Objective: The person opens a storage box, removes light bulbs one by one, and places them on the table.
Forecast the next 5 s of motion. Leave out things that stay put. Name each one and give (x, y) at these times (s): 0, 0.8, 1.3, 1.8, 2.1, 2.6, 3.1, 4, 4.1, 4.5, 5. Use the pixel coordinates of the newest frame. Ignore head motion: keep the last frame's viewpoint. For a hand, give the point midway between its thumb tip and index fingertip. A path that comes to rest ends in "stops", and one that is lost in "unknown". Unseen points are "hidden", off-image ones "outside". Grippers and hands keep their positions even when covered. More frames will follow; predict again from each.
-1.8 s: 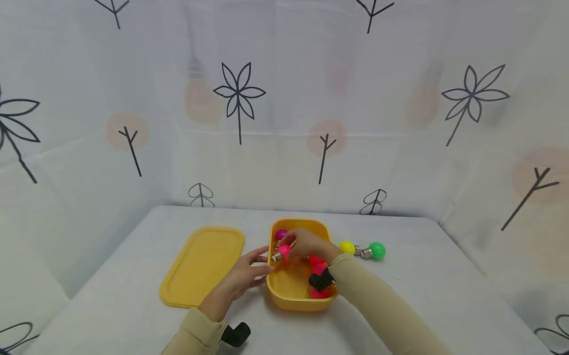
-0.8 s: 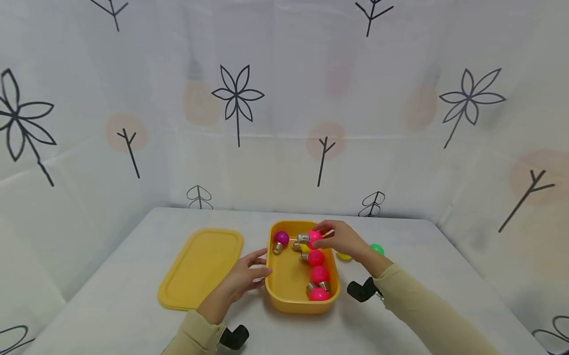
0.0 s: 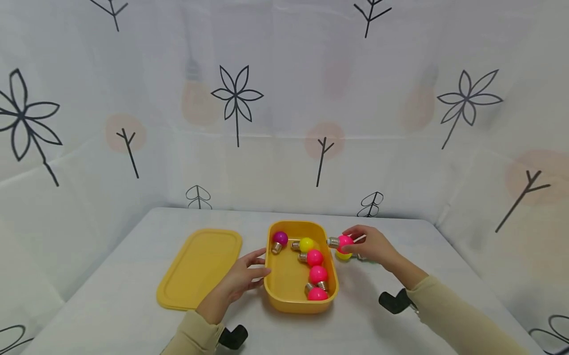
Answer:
pink light bulb: (343, 244) (358, 257) (356, 262) stops
right hand: (350, 244) (365, 257) (365, 263) (365, 261) (368, 258) (366, 249) (357, 239) (327, 231) (323, 230) (308, 232) (293, 236)

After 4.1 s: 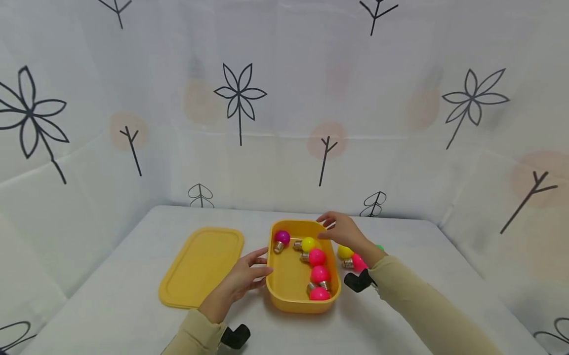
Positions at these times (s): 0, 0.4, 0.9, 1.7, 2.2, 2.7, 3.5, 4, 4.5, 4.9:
purple light bulb: (282, 240) (282, 240) (282, 240) (282, 242) (279, 256) (280, 262) (296, 249) (316, 246) (338, 246) (357, 247)
right hand: (326, 230) (311, 231) (295, 236) (289, 241) (287, 254) (287, 260) (304, 248) (324, 244) (348, 245) (368, 247)

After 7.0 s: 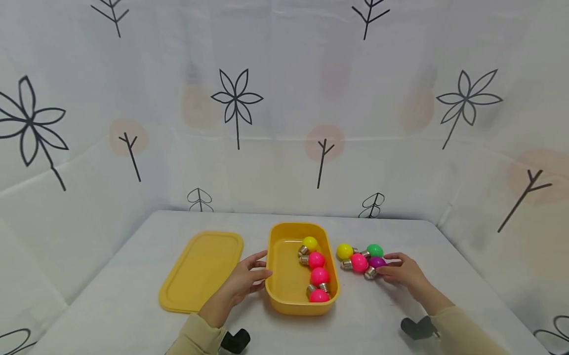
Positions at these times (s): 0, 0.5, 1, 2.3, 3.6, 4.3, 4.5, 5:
yellow light bulb: (309, 246) (309, 246) (309, 246) (309, 246) (307, 244) (282, 241) (282, 240) (279, 245)
right hand: (391, 264) (397, 259) (387, 252) (345, 238) (311, 231) (298, 238) (296, 241) (290, 244)

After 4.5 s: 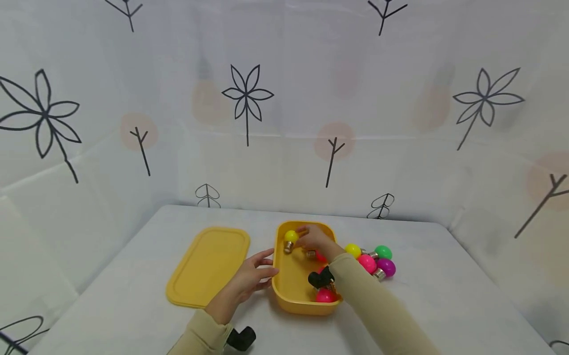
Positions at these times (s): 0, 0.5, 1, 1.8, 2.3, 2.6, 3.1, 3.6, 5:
yellow light bulb: (291, 240) (287, 244) (285, 249) (295, 250) (315, 254) (331, 259) (354, 264) (363, 273) (352, 289)
right hand: (303, 240) (297, 243) (294, 247) (304, 248) (323, 251) (339, 255) (362, 261) (372, 271) (375, 262)

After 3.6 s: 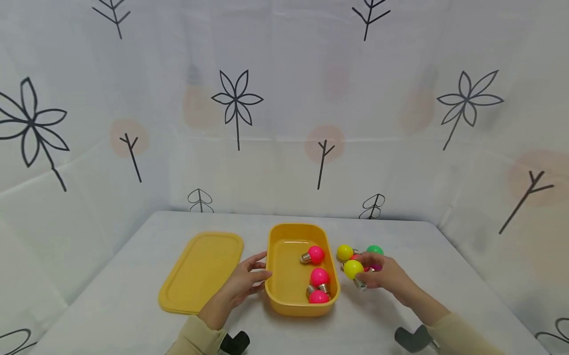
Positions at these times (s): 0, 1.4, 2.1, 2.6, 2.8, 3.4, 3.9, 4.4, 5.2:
yellow light bulb: (354, 272) (343, 288) stops
pink light bulb: (314, 255) (314, 255) (314, 255) (314, 255) (314, 255) (314, 255) (294, 256) (286, 251) (284, 258)
right hand: (363, 271) (366, 261) (351, 245) (341, 238) (335, 236) (314, 236) (300, 239) (297, 249) (292, 253)

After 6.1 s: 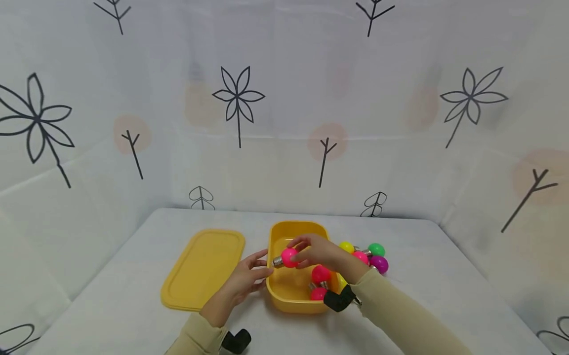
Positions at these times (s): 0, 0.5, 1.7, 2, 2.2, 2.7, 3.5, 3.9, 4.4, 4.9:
pink light bulb: (288, 258) (303, 257) (346, 258) (353, 263) (355, 266) (358, 277) stops
right hand: (297, 256) (313, 256) (358, 258) (363, 263) (366, 265) (369, 274) (372, 271) (372, 262) (359, 249) (342, 243)

